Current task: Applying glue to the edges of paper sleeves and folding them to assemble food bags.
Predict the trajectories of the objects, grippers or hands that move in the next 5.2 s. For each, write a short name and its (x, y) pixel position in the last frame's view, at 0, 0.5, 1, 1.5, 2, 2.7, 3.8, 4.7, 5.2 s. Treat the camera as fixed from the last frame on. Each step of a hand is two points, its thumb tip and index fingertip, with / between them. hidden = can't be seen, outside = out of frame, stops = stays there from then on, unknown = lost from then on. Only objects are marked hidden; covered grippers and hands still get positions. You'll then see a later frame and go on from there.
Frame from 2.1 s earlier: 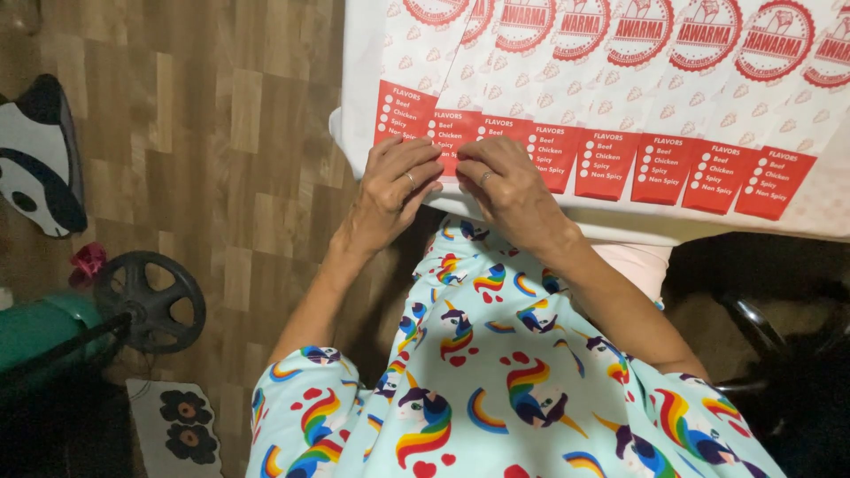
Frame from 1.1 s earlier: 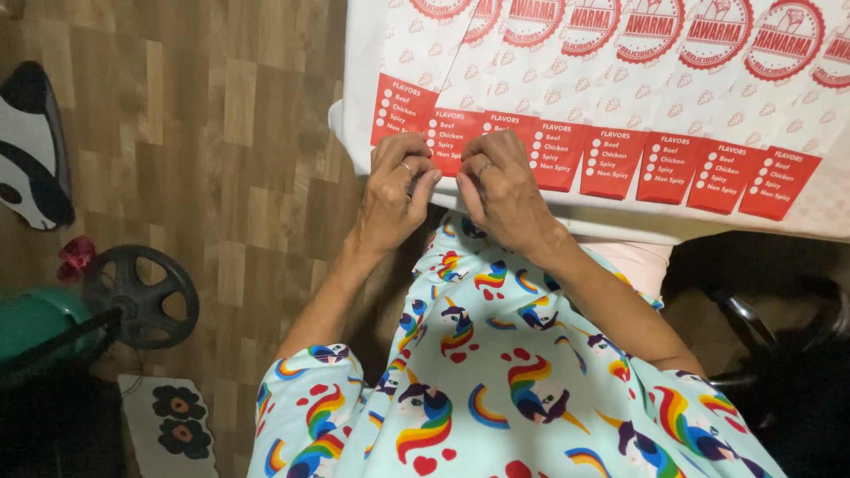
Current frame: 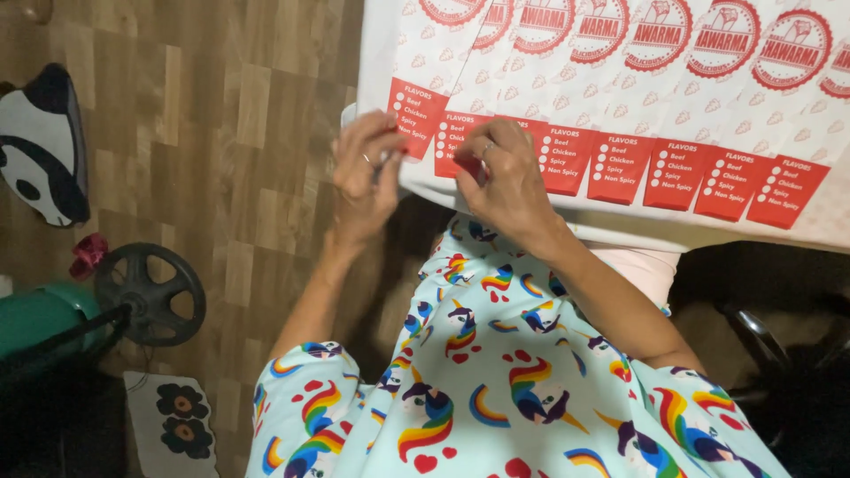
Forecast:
red and white shawarma paper sleeve: (433, 53) (431, 54) (429, 71) (429, 73) (429, 71) (434, 61) (425, 48) stops
left hand: (399, 147)/(404, 142) (404, 128)/(384, 102) (399, 150)/(372, 133) (396, 168)/(393, 166) (403, 162)/(388, 164) (401, 161)/(405, 146) (428, 159)/(422, 144) (776, 193)/(780, 187) (765, 202)/(769, 197)
right hand: (458, 165)/(457, 157) (429, 153)/(436, 134) (406, 174)/(413, 172) (409, 169)/(417, 173) (411, 170)/(418, 171) (424, 160)/(433, 129) (451, 171)/(471, 143) outside outside

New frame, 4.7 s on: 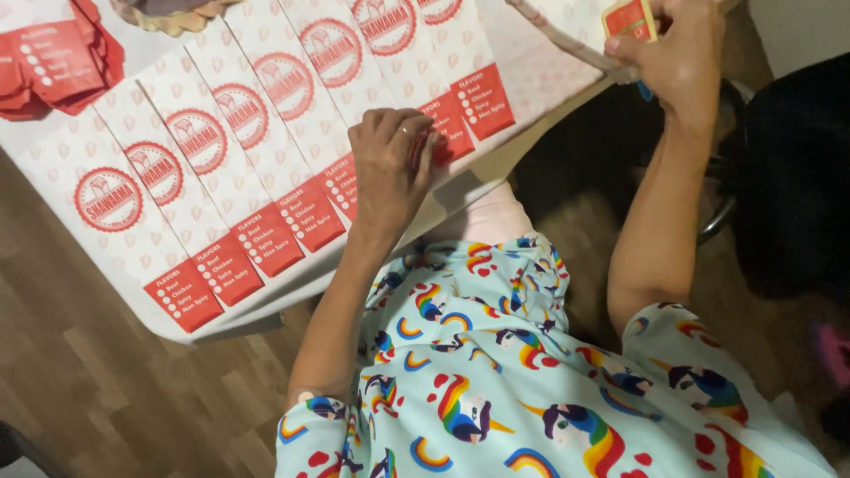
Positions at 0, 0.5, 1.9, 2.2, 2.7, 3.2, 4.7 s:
glue bottle with blue tip: (632, 32) (586, 93) (555, 108) (576, 103) (543, 115) (546, 114) (527, 129)
left hand: (434, 132)/(432, 126) (467, 127)/(465, 122) (493, 149)/(486, 124) (495, 134)/(485, 121) (483, 120)/(486, 119) (478, 119)/(485, 122) (450, 159)/(441, 155)
right hand: (604, 42)/(630, 27) (584, 92)/(610, 77) (548, 110)/(577, 95) (573, 103)/(604, 92) (537, 117)/(564, 99) (543, 115)/(569, 100) (526, 133)/(552, 113)

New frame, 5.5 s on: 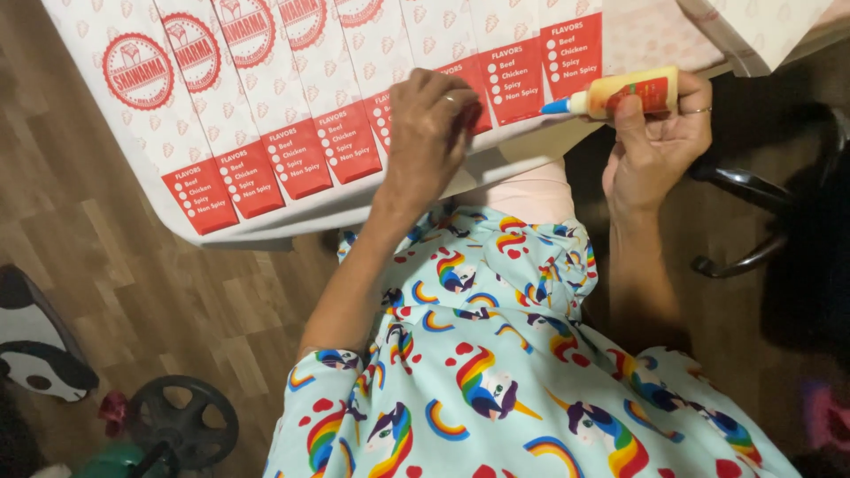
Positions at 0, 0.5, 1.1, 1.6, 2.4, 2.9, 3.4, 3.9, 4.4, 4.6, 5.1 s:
glue bottle with blue tip: (624, 94) (514, 119) (539, 115) (551, 108) (426, 142) (471, 132) (483, 124) (398, 149) (405, 147) (410, 145) (397, 148)
left hand: (479, 103)/(474, 100) (468, 153)/(452, 128) (467, 129)/(450, 128) (436, 129)/(451, 123) (413, 175)/(398, 140) (407, 154)/(398, 147) (379, 146)/(383, 138) (357, 188)/(341, 167) (357, 182)/(338, 166) (350, 174)/(339, 166) (329, 174)/(338, 165)
right hand: (631, 97)/(661, 87) (504, 126)/(534, 106) (533, 121)/(569, 100) (547, 111)/(578, 94) (421, 153)/(444, 123) (463, 141)/(493, 116) (479, 128)/(509, 106) (392, 160)/(411, 131) (401, 154)/(416, 129) (406, 153)/(429, 125) (395, 153)/(413, 131)

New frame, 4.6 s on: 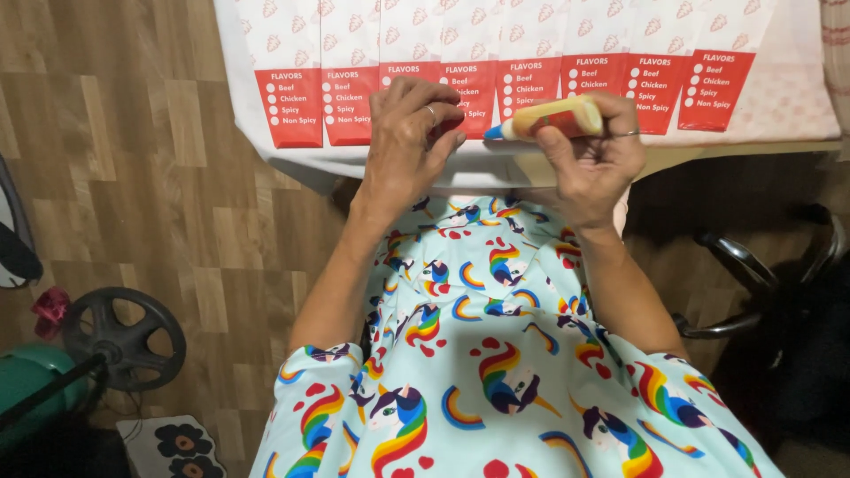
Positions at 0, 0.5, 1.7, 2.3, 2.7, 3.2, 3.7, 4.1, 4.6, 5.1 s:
glue bottle with blue tip: (552, 119) (530, 120) (486, 113) (472, 117) (446, 111) (483, 115) (442, 119) (488, 118) (408, 114) (363, 119)
left hand: (464, 131)/(459, 119) (442, 124)/(461, 117) (407, 131)/(399, 128) (375, 126)/(400, 119) (340, 126)/(336, 125) (397, 129)/(393, 123) (376, 129)/(392, 123) (368, 126)/(383, 111) (342, 143)/(333, 131) (342, 155)/(333, 129)
right hand: (546, 127)/(581, 106) (525, 124)/(556, 107) (481, 118)/(512, 93) (467, 124)/(494, 102) (438, 121)/(467, 98) (479, 121)/(513, 97) (440, 127)/(464, 102) (485, 123)/(516, 102) (407, 122)/(427, 98) (360, 129)/(370, 102)

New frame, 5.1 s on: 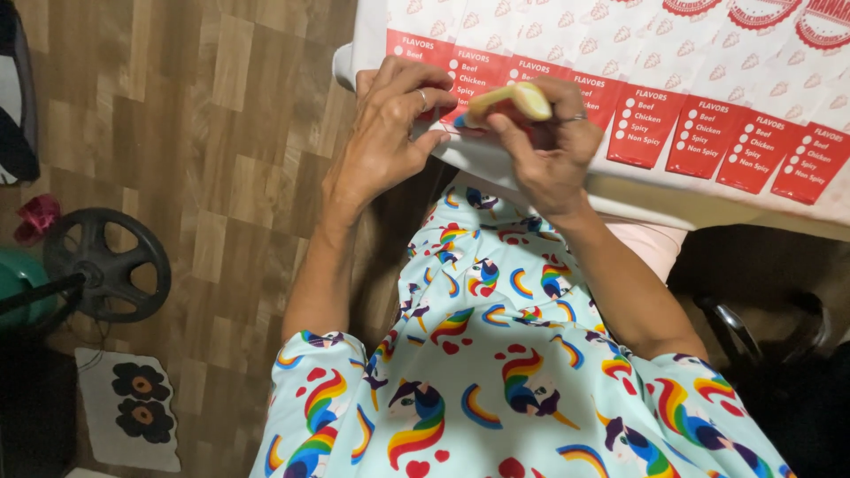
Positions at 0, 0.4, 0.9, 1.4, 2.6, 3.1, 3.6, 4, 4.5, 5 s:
glue bottle with blue tip: (505, 105) (537, 110) (535, 111) (491, 93) (453, 90) (456, 96) (531, 77) outside outside outside
left hand: (454, 135)/(455, 108) (452, 114)/(452, 108) (430, 114)/(455, 109) (398, 102)/(399, 88) (394, 102)/(398, 81) (379, 100)/(397, 84) (369, 98)/(403, 83) (477, 74)/(487, 56) (752, 180)/(780, 169) (819, 198)/(836, 192)
right hand: (495, 115)/(522, 90) (530, 118)/(564, 96) (523, 120)/(558, 94) (483, 102)/(517, 77) (454, 100)/(484, 75) (457, 105)/(485, 80) (506, 87)/(540, 54) outside outside outside

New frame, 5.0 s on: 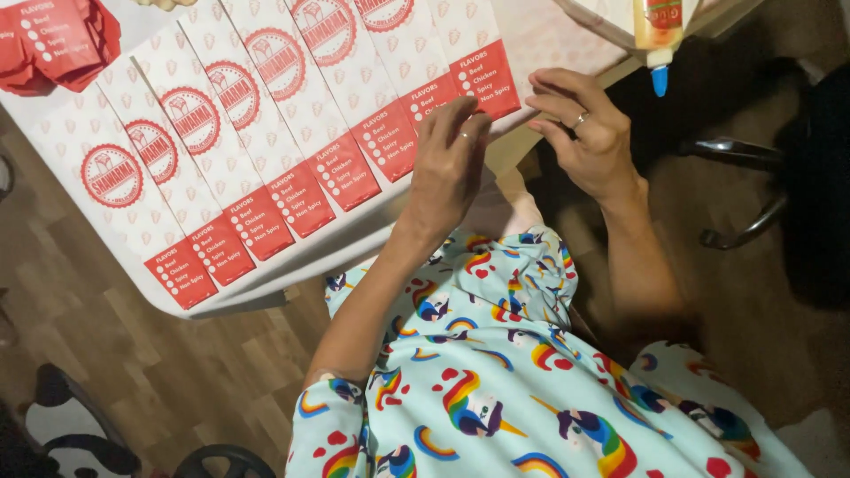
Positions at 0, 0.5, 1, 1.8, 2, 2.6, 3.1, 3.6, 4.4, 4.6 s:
left hand: (484, 129)/(485, 119) (484, 127)/(487, 108) (486, 119)/(485, 106) (485, 125)/(475, 118) (484, 126)/(476, 120) (493, 137)/(489, 132) (486, 119)/(482, 122) (471, 129)/(475, 118) (473, 131)/(473, 116) (468, 120)/(477, 115)
right hand: (533, 114)/(531, 99) (518, 111)/(522, 86) (521, 101)/(521, 90) (512, 111)/(516, 102) (510, 106)/(514, 102) (519, 117)/(522, 113) (517, 107)/(530, 106) (522, 92)/(533, 84) (504, 98)/(524, 82) (515, 94)/(524, 82)

